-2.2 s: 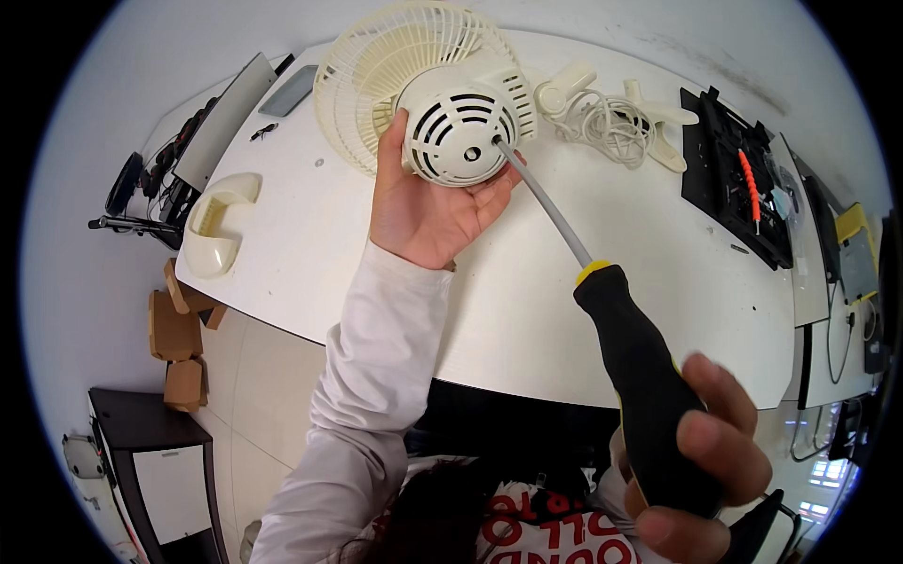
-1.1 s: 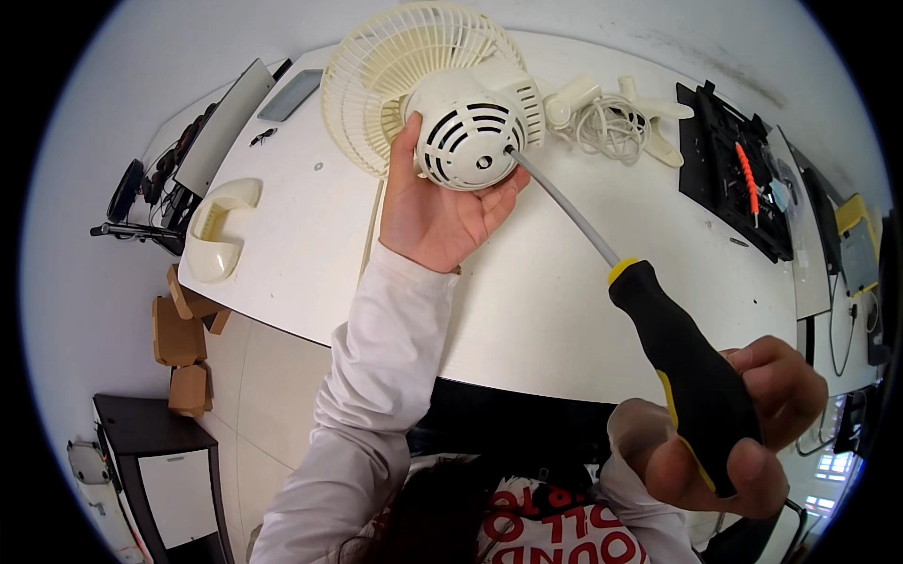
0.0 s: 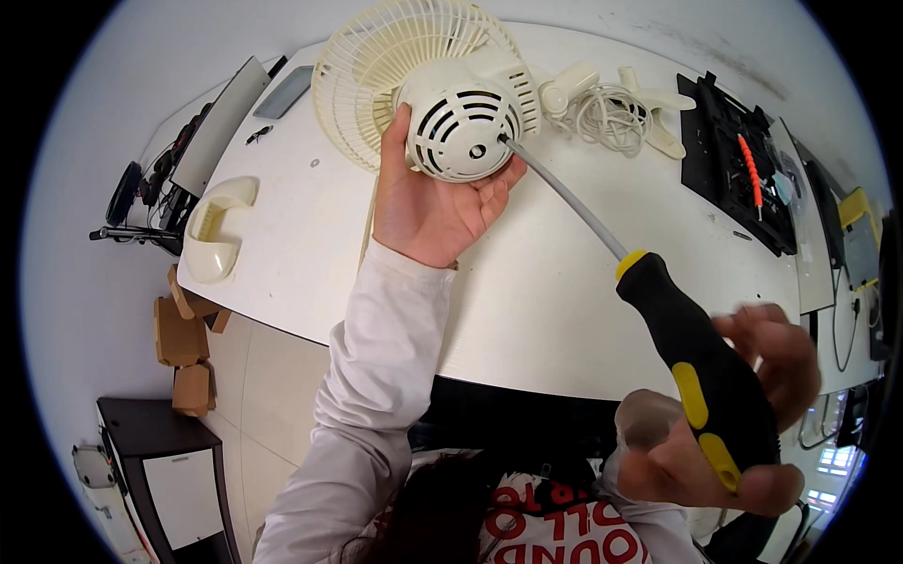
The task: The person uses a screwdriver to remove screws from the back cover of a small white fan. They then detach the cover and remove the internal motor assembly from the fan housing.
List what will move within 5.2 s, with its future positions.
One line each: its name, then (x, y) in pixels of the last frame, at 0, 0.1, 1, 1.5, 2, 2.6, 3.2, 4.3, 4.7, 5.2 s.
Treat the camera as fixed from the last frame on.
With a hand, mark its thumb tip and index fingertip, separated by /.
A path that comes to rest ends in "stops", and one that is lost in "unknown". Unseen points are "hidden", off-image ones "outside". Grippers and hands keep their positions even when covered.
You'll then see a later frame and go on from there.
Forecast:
black and yellow screwdriver: (663, 307) (670, 301) (680, 307) (688, 303) (706, 292) (688, 307) (670, 315) (677, 311) (667, 322) (658, 330)
right hand: (666, 441)/(753, 467) (667, 439)/(763, 459) (680, 449)/(791, 465) (681, 486)/(835, 421) (723, 451)/(815, 390) (701, 480)/(809, 460) (681, 483)/(795, 471) (691, 476)/(773, 487) (671, 485)/(788, 449) (656, 482)/(696, 561)

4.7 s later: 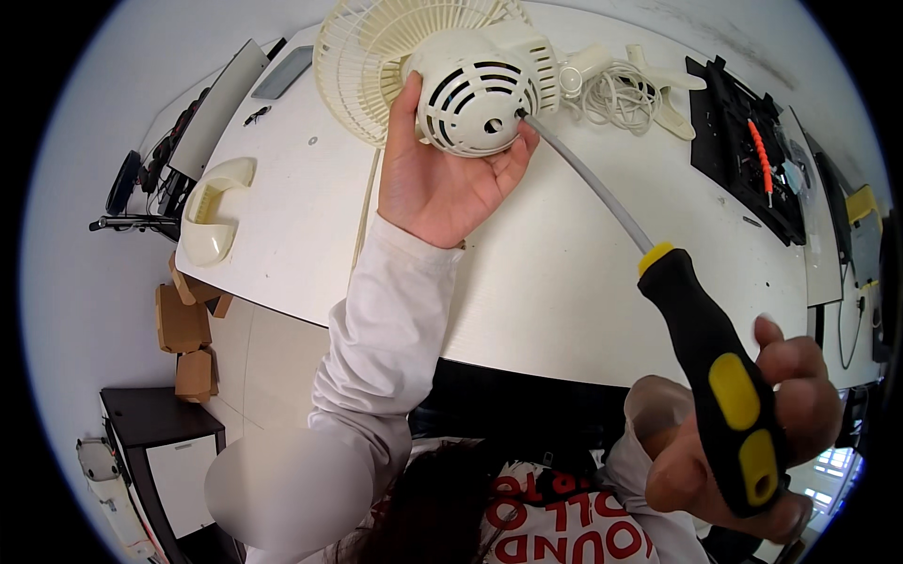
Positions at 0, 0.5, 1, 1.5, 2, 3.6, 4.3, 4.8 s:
black and yellow screwdriver: (683, 303) (672, 312) (676, 320) (748, 353) (740, 266) (744, 271) (749, 293) (733, 302)
white fan grille with motor: (415, 45) (414, 46) (411, 47) (412, 42) (425, 55) (477, 89) stops
white vented motor cover: (474, 94) (474, 97) (471, 96) (472, 93) (498, 108) (524, 162) stops
small metal screw: hidden (517, 119) (511, 119) (545, 119) (632, 193) hidden hidden hidden
left hand: (409, 76)/(496, 73) (408, 81)/(493, 73) (404, 81)/(491, 74) (394, 80)/(493, 69) (434, 90)/(520, 91) (664, 243)/(681, 207) (672, 204)/(680, 167) (674, 209)/(686, 167)
right hand: (682, 480)/(808, 446) (666, 476)/outside (656, 478)/outside (755, 506)/(805, 520) (784, 311)/(808, 303) (773, 314)/(789, 311) (772, 338)/(789, 334) (754, 342)/(767, 326)

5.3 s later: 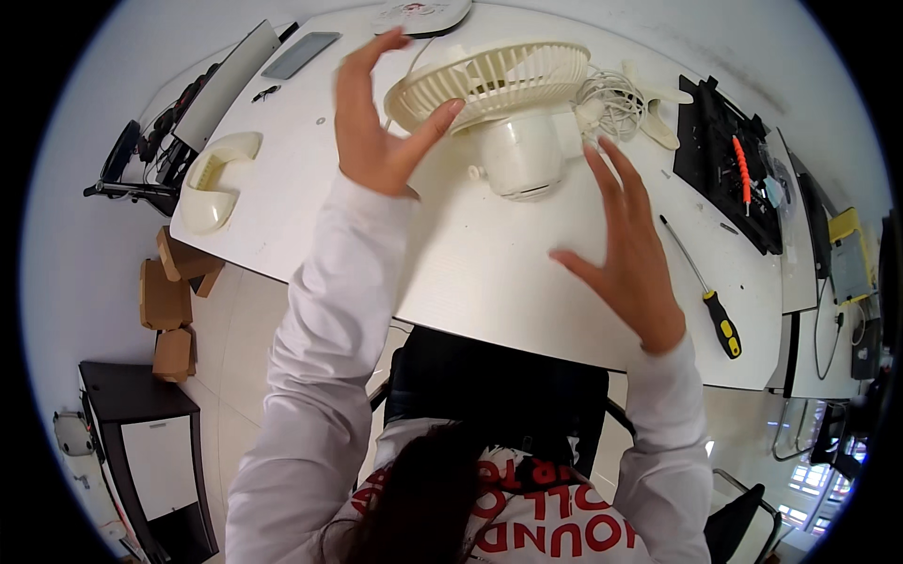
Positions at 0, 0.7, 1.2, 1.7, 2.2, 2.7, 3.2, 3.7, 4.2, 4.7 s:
white fan grille with motor: (488, 85) (508, 77) (500, 67) (500, 64) (487, 65) (473, 57) (474, 65) (492, 80) (473, 95) (473, 95)
white vented motor cover: (523, 155) (536, 157) (539, 153) (539, 151) (536, 147) (519, 143) (555, 194) (604, 215) (577, 199) (243, 187)
left hand: (452, 105)/(411, 43) (486, 113)/(461, 78) (482, 104)/(459, 66) (483, 104)/(449, 57) (477, 95)/(441, 54) (472, 94)/(437, 80) (469, 99)/(438, 69) (471, 117)/(445, 80) (543, 281)/(567, 238) (237, 237)/(223, 218)
right hand: (562, 252)/(591, 152) (537, 199)/(554, 118) (537, 195)/(561, 115) (532, 195)/(558, 108) (532, 189)/(548, 102) (510, 184)/(524, 108) (564, 248)/(559, 167) (582, 272)/(625, 235) (542, 276)/(607, 232) (623, 266)/(644, 232)

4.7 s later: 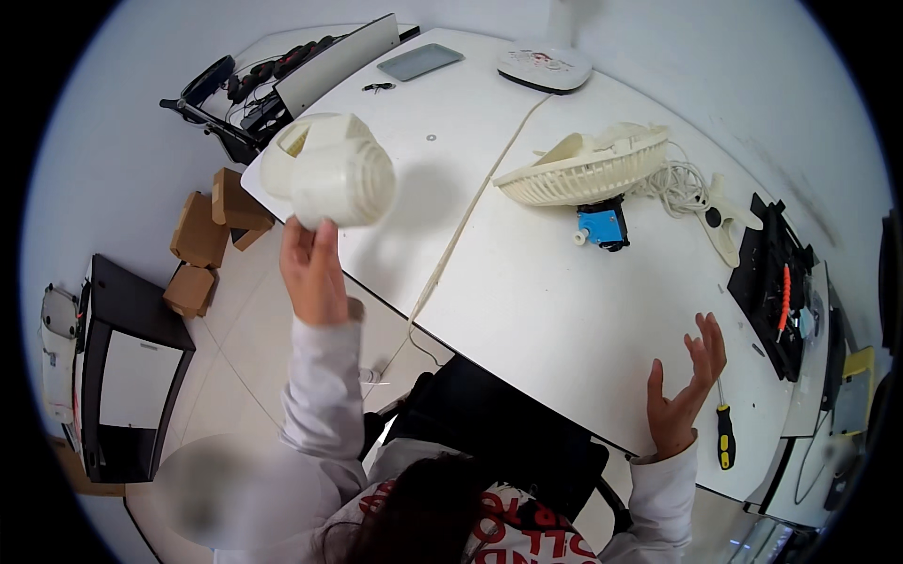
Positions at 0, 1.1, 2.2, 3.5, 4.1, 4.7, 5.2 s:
white vented motor cover: (343, 175) (368, 121) (385, 128) stops
left hand: (324, 221)/(315, 198) (351, 130)/(349, 126) (543, 198)/(545, 134) (542, 209)/(543, 139) (544, 201)/(549, 134) (542, 198)/(557, 137) (543, 197)/(557, 137)
right hand: (662, 361)/(693, 338) (650, 354)/(669, 316) (651, 293)/(652, 283) (729, 296)/(732, 280) (729, 291)/(729, 276) (735, 304)/(740, 294) (736, 309)/(742, 301)

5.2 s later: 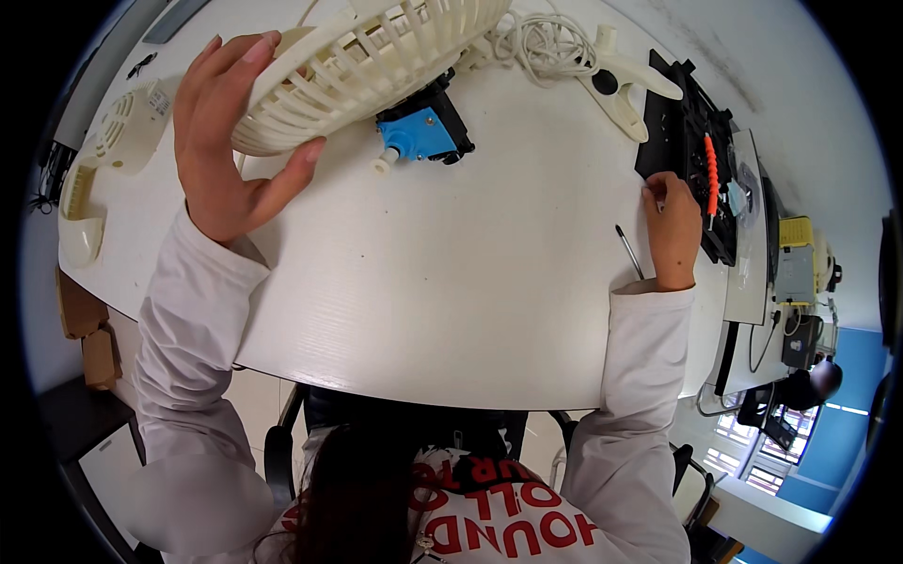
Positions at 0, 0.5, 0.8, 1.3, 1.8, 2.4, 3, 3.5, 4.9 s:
right hand: (651, 191)/(658, 181) (666, 180)/(667, 170) (663, 177)/(665, 172) (656, 175)/(659, 171) (659, 175)/(660, 169) (660, 177)/(661, 175) (655, 178)/(662, 173) (661, 172)/(664, 166) (645, 256)/(649, 248)

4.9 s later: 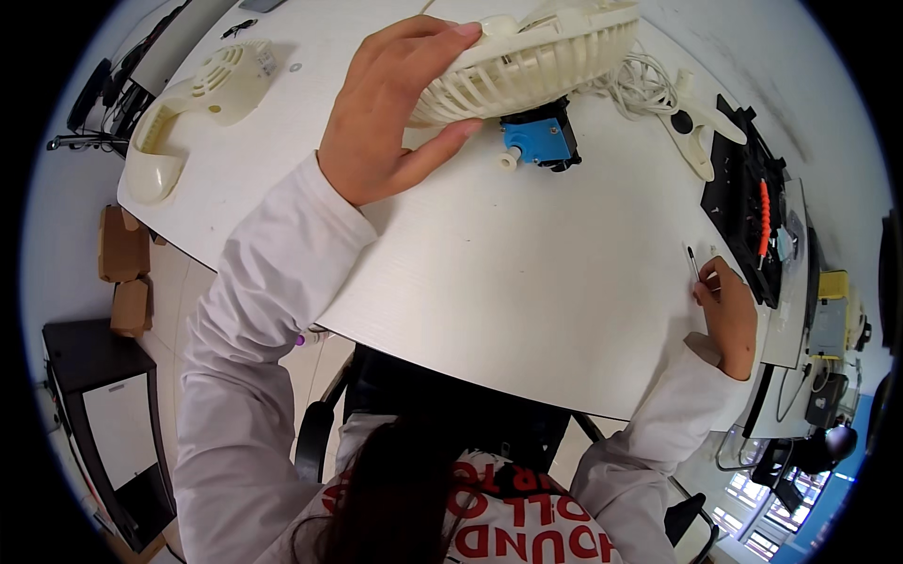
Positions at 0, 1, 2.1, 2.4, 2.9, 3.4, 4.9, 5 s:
black and yellow screwdriver: (696, 271) (715, 254) (732, 228) (723, 225) (694, 204) (720, 190) (635, 279) (635, 279)
white fan grille with motor: (525, 70) (521, 83) (520, 83) (520, 85) (522, 81) (548, 86) (567, 74) (568, 74)
left hand: (459, 115)/(477, 33) (480, 115)/(481, 23) (471, 117)/(478, 28) (470, 116)/(479, 30) (464, 119)/(471, 30) (486, 141)/(496, 77) (486, 152)/(536, 105) (485, 152)/(536, 104)
right hand: (701, 287)/(705, 280) (793, 254)/(799, 220) (749, 217)/(737, 202) (736, 215)/(723, 189) (674, 223)/(695, 171) (693, 239)/(730, 184) (630, 328)/(658, 316) (629, 328)/(658, 315)

